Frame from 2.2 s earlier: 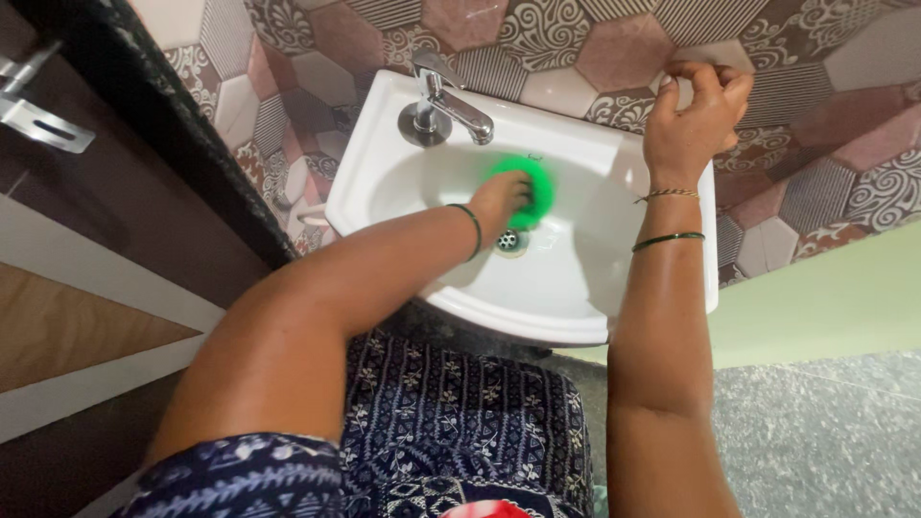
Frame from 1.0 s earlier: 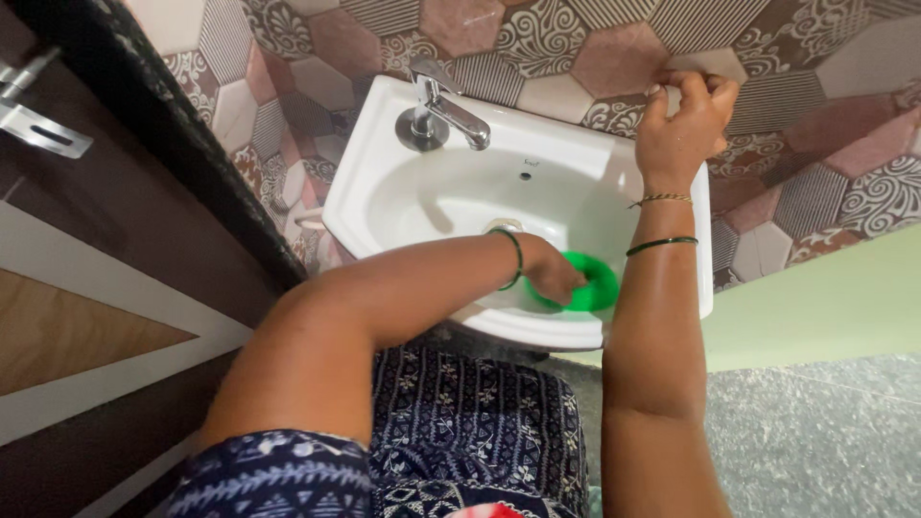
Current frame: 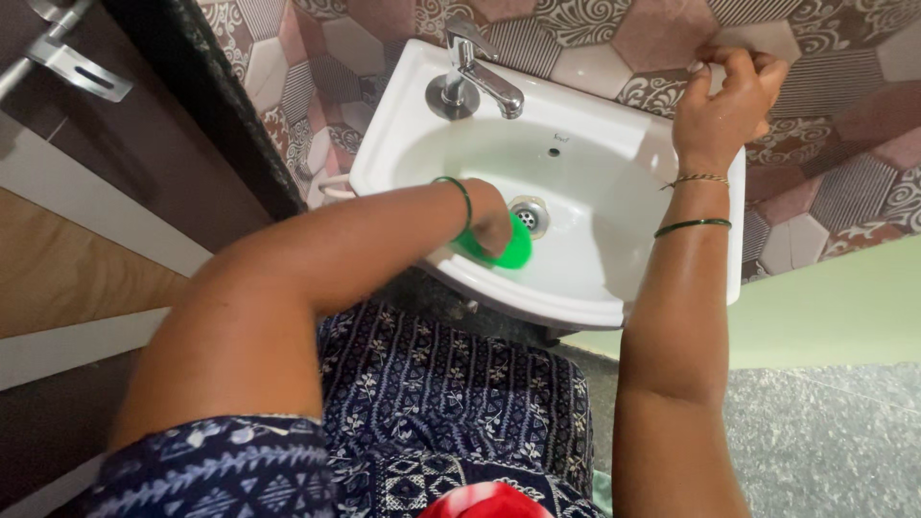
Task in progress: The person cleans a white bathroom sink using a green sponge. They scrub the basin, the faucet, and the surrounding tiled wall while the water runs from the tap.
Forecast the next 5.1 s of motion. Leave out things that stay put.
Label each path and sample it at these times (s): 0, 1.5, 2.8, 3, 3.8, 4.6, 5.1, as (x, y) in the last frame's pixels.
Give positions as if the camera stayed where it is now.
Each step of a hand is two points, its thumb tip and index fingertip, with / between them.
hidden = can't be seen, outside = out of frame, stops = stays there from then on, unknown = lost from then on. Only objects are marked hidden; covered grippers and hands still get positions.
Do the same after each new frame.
round green sponge: (494, 237) (584, 288) (401, 193) (421, 212) (500, 264) (434, 214) (594, 272)
left hand: (493, 252)/(497, 245) (600, 311)/(598, 285) (391, 239)/(395, 213) (406, 257)/(408, 225) (487, 307)/(486, 276) (430, 241)/(422, 223) (609, 304)/(599, 284)

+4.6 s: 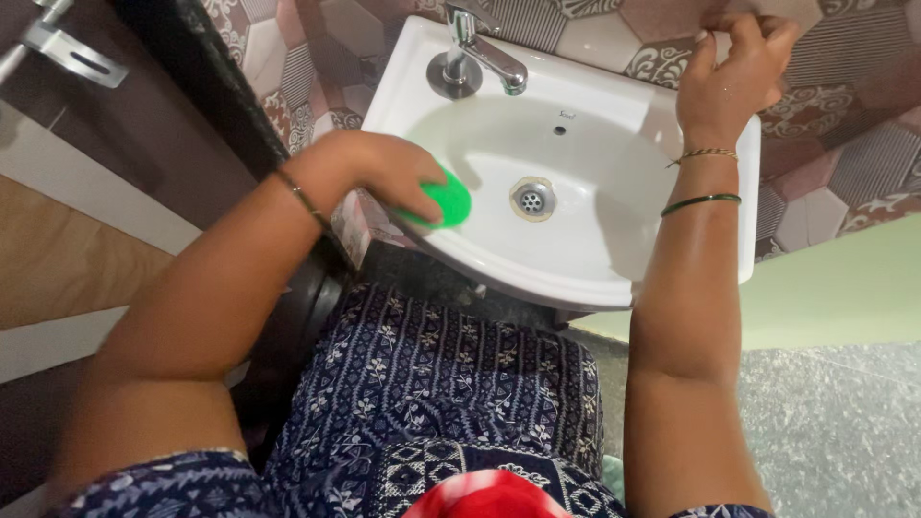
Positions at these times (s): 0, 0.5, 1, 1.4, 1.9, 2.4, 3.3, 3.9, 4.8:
round green sponge: (436, 196) (601, 249) (532, 186) (491, 217) (586, 256) (526, 194) (585, 226) (550, 80) (632, 108)
left hand: (433, 223)/(425, 205) (617, 281)/(607, 261) (540, 222)/(529, 204) (493, 241)/(480, 233) (592, 275)/(595, 260) (518, 229)/(518, 212) (580, 262)/(605, 226) (568, 136)/(564, 107) (586, 101)/(619, 47)
right hand: (710, 50)/(714, 25) (702, 49)/(711, 29) (703, 47)/(712, 29) (700, 49)/(705, 30) (700, 49)/(710, 31) (701, 50)/(706, 31) (695, 43)/(706, 27) (657, 55)/(669, 35) (652, 124)/(665, 99)

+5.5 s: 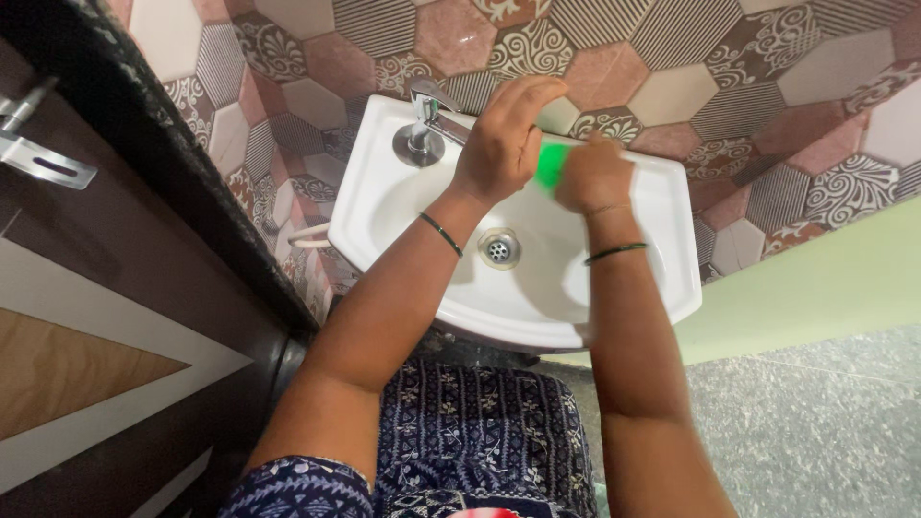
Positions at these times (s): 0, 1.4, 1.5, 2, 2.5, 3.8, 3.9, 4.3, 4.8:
round green sponge: (561, 167) (493, 155) (522, 172) (593, 162) hidden (583, 167) (592, 172) (510, 145) (601, 171)
left hand: (528, 126)/(558, 86) (516, 119)/(545, 87) (515, 120)/(546, 89) (519, 117)/(548, 90) (517, 119)/(545, 95) (545, 113)/(546, 106) stops
right hand: (566, 180)/(573, 163) (475, 159)/(485, 140) (509, 155)/(507, 145) (602, 167)/(607, 142) (517, 150)/(515, 132) (570, 179)/(569, 161) (569, 181)/(575, 164) (487, 168)/(505, 122) (601, 193)/(588, 169)

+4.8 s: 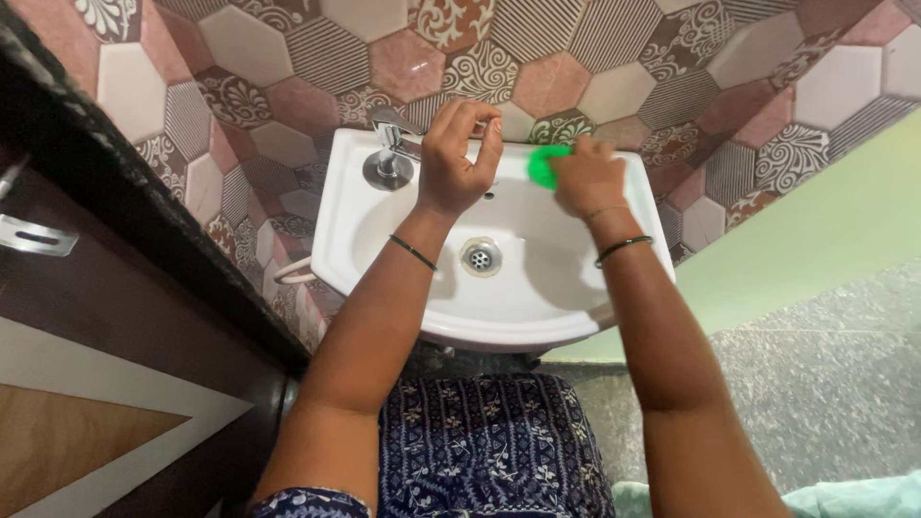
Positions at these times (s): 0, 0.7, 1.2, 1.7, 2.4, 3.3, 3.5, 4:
round green sponge: (563, 167) (547, 167) (535, 166) (573, 173) (438, 159) (575, 169) (536, 167) (439, 162)
left hand: (495, 123)/(494, 117) (488, 121)/(487, 114) (481, 119)/(480, 113) (447, 98)/(449, 81) (407, 117)/(366, 108) (428, 129)/(367, 100) (426, 130)/(366, 100) (421, 128)/(361, 97)
right hand: (566, 187)/(550, 167) (449, 174)/(456, 142) (549, 189)/(516, 164) (588, 193)/(557, 165) (454, 183)/(444, 152) (583, 191)/(559, 165) (550, 189)/(518, 163) (461, 186)/(451, 155)

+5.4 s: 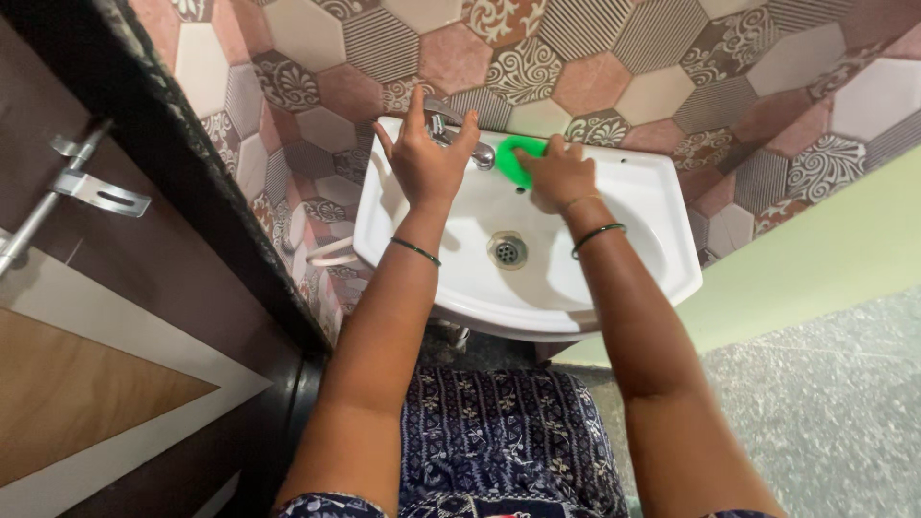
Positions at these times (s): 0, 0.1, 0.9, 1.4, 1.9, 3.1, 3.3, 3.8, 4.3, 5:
round green sponge: (530, 161) (507, 158) (598, 174) (537, 166) (536, 163) (699, 229) (581, 207) (601, 166) (490, 146) (629, 177)
right hand: (544, 188)/(514, 153) (523, 185)/(496, 154) (612, 194)/(585, 163) (553, 190)/(524, 157) (542, 186)/(519, 157) (681, 225)/(680, 221) (603, 216)/(576, 194) (599, 190)/(586, 145) (490, 168)/(478, 130) (634, 192)/(601, 162)

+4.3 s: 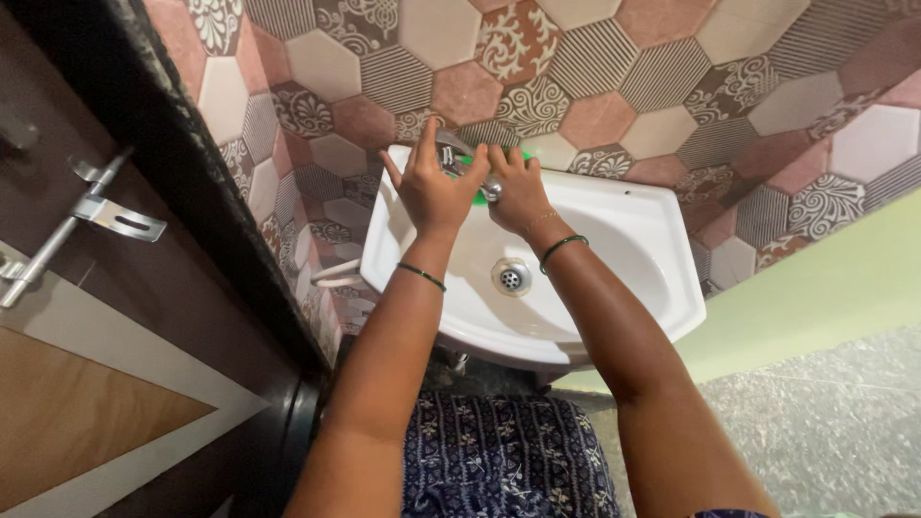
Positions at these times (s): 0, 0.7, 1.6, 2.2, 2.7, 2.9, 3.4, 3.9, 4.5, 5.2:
round green sponge: (494, 173) (630, 206) (536, 200) (576, 198) (496, 198) (559, 209) (524, 215) (536, 212) (594, 223) (611, 216)
right hand: (493, 194)/(482, 157) (635, 221)/(602, 191) (557, 218)/(509, 191) (587, 218)/(561, 187) (499, 223)/(466, 212) (557, 234)/(532, 228) (529, 256)/(530, 255) (541, 253)/(539, 249) (565, 257)/(565, 252) (592, 257)/(591, 254)

